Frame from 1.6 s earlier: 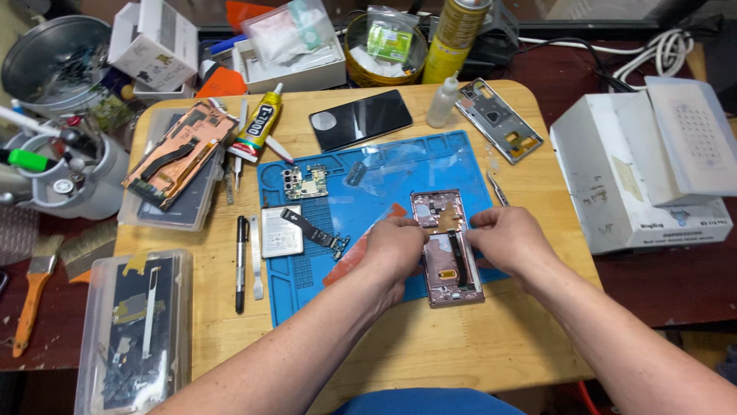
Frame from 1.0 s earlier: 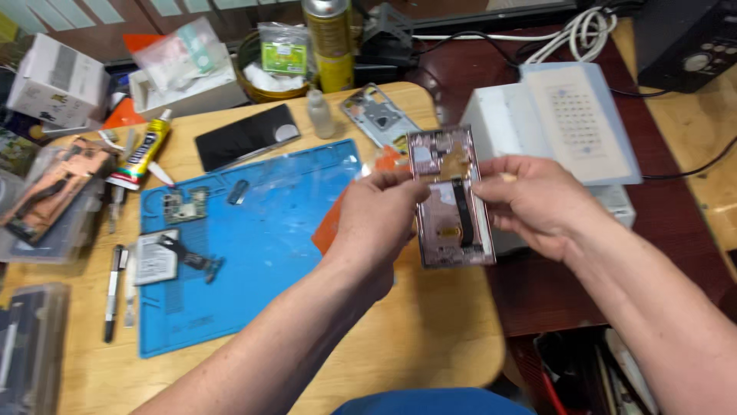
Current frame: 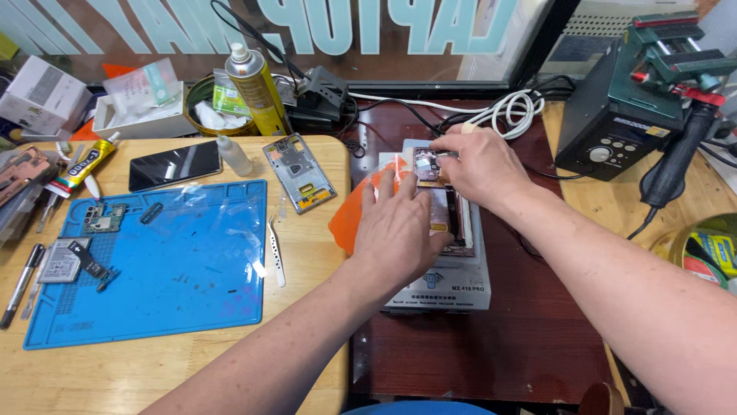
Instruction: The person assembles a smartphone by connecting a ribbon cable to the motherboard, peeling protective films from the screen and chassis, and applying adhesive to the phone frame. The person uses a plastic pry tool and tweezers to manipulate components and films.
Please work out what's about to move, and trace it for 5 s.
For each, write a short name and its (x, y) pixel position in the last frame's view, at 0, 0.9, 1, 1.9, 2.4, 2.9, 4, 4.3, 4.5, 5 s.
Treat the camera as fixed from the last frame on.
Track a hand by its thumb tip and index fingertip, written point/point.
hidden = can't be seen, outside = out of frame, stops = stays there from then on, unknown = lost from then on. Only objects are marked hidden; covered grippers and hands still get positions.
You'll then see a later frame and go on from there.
pink phone chassis with ribbon cable: (443, 202) (430, 204) (428, 205) (430, 199) stops
orange plastic film: (362, 207) (348, 211) stops
left hand: (442, 239)/(422, 205) (442, 262)/(409, 216) (447, 263)/(405, 211) (441, 258)/(400, 185) (440, 255)/(403, 189) (441, 254)/(404, 184) (440, 255)/(402, 191) stops
right hand: (439, 159)/(434, 146) (423, 167)/(421, 161) (420, 168)/(422, 162) (418, 163)/(417, 160) stops

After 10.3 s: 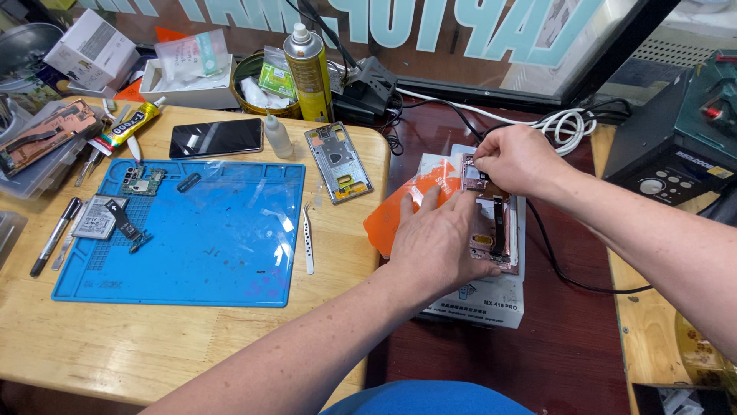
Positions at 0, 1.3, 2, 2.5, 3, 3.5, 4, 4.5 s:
small translucent squeeze bottle: (278, 137) (278, 137) (278, 137) (278, 137) (276, 130) (328, 130) (560, 174) (542, 177)
left hand: (496, 277)/(469, 219) (495, 280)/(467, 217) (496, 279)/(471, 218) (493, 278)/(471, 213) (311, 134)/(272, 113) (346, 130)/(341, 131) (472, 234)/(453, 209) (463, 239)/(464, 216)
right hand: (479, 163)/(481, 161) (474, 175)/(473, 172) (473, 172)/(472, 170) (471, 171)/(470, 167) (487, 168)/(475, 141) (489, 196)/(497, 167) (541, 181)/(544, 159) (530, 183)/(527, 164)

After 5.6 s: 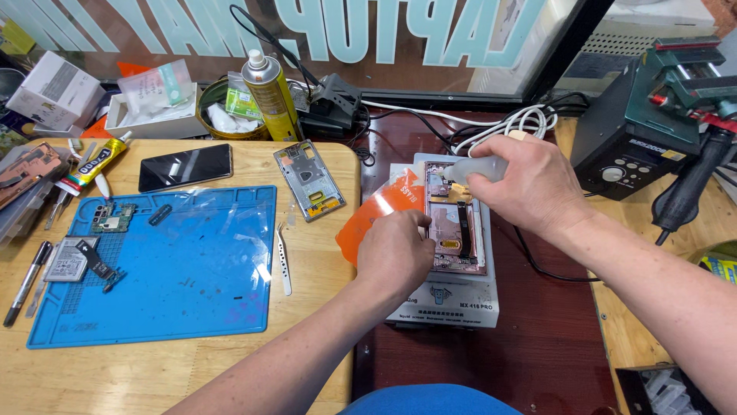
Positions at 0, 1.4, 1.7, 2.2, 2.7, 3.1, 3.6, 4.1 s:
small translucent squeeze bottle: (476, 172) (502, 168) (497, 168) (500, 166) (526, 178) (520, 174) (526, 170) (511, 208)
right hand: (474, 176)/(477, 157) (497, 171)/(506, 154) (494, 170)/(502, 153) (496, 168)/(504, 150) (525, 179)/(534, 165) (515, 177)/(523, 159) (536, 159)/(528, 164) (524, 202)/(511, 195)

